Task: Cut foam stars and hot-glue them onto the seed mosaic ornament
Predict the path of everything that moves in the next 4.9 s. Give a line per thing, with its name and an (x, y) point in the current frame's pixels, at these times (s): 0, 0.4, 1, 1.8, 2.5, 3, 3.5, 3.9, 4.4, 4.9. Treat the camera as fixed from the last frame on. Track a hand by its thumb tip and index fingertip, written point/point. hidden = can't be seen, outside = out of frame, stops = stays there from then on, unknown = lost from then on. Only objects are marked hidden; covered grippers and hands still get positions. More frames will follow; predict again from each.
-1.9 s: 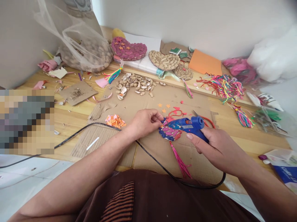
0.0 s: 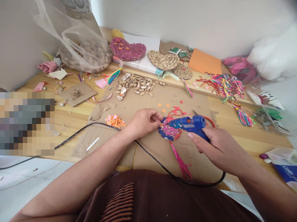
blue hot glue gun: (193, 125) (199, 122) (197, 115) stops
small orange foam star: (162, 124) (161, 124) (164, 123) (168, 121) (166, 122) (165, 123) stops
left hand: (160, 125)/(163, 122) (160, 125)/(162, 122) (166, 125)/(164, 120) (170, 125)/(168, 119) (167, 125)/(166, 120) (165, 125)/(165, 119) (166, 124)/(165, 119) (162, 121)/(167, 121) (158, 127)/(168, 125) (158, 129)/(167, 125)
right hand: (188, 133)/(199, 145) (191, 131)/(199, 142) (198, 113)/(188, 123) (198, 117)/(190, 125) (195, 117)/(189, 124) (195, 117)/(190, 125) (195, 117)/(189, 125) (197, 116)/(189, 124) stops

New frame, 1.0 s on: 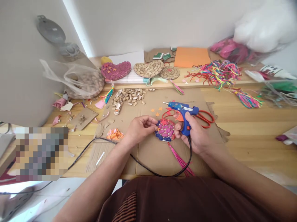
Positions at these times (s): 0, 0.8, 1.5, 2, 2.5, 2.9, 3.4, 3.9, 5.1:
left hand: (159, 128)/(158, 124) (163, 127)/(161, 122) (161, 127)/(160, 123) (160, 128)/(159, 122) (161, 127)/(159, 122) (155, 126)/(160, 124) (153, 132)/(162, 127) (154, 133)/(162, 128) (151, 133)/(161, 127)

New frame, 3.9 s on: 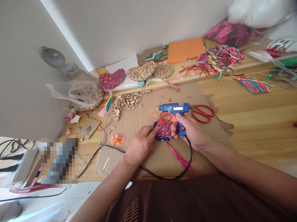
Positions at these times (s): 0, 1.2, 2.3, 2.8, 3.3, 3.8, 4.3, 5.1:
blue hot glue gun: (178, 112) (180, 111) (187, 107) (186, 107) (187, 107) (185, 107) stops
small orange foam star: (155, 115) (155, 115) (155, 115) (155, 114) (156, 119) (164, 125) (168, 128) (168, 128)
left hand: (151, 135)/(159, 129) (149, 135)/(159, 128) (146, 118)/(149, 119) (153, 115)/(154, 113) (155, 117)/(153, 118) (162, 126)/(166, 124) (164, 128)/(167, 128) (164, 128)/(166, 128)
right hand: (176, 113)/(174, 122) (179, 111)/(177, 122) (187, 107)/(182, 113) (187, 107)/(179, 113) (186, 106)/(184, 116) (183, 107)/(183, 119) stops

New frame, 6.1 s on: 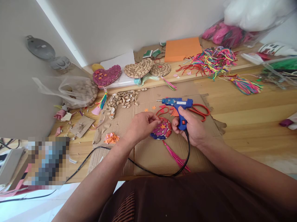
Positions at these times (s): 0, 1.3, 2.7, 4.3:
left hand: (159, 121)/(159, 124) (163, 128)/(162, 128) (165, 121)/(165, 124) (165, 118)/(161, 125)

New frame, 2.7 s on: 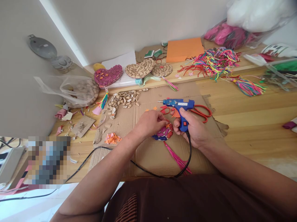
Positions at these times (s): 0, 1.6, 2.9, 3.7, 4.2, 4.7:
left hand: (166, 122)/(166, 125) (166, 119)/(163, 126) (164, 123)/(165, 125) (162, 123)/(161, 125) stops

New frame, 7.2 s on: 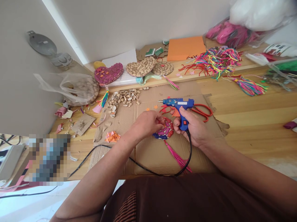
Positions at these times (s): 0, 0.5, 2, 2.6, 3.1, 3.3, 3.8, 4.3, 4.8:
blue hot glue gun: (181, 107) (181, 106) (181, 107) (181, 107) (181, 107) (181, 107) (181, 107) (195, 115) (190, 121)
small orange foam star: (165, 125) hidden (165, 126) (165, 126) (165, 126) (165, 126) (166, 127) (159, 121) (156, 124)
left hand: (161, 125)/(163, 126) (164, 126)/(163, 128) (158, 129)/(158, 128) (158, 132)/(157, 132) (158, 128)/(159, 129) (162, 126)/(162, 126) (163, 128)/(164, 128) (156, 123)/(158, 123) (153, 124)/(155, 125)
right hand: (179, 106)/(177, 117) (179, 107)/(178, 117) (179, 106)/(177, 116) (179, 106)/(179, 118) (179, 106)/(178, 119) (179, 106)/(178, 120) (179, 106)/(179, 117) (190, 122)/(197, 133) (188, 132)/(204, 141)

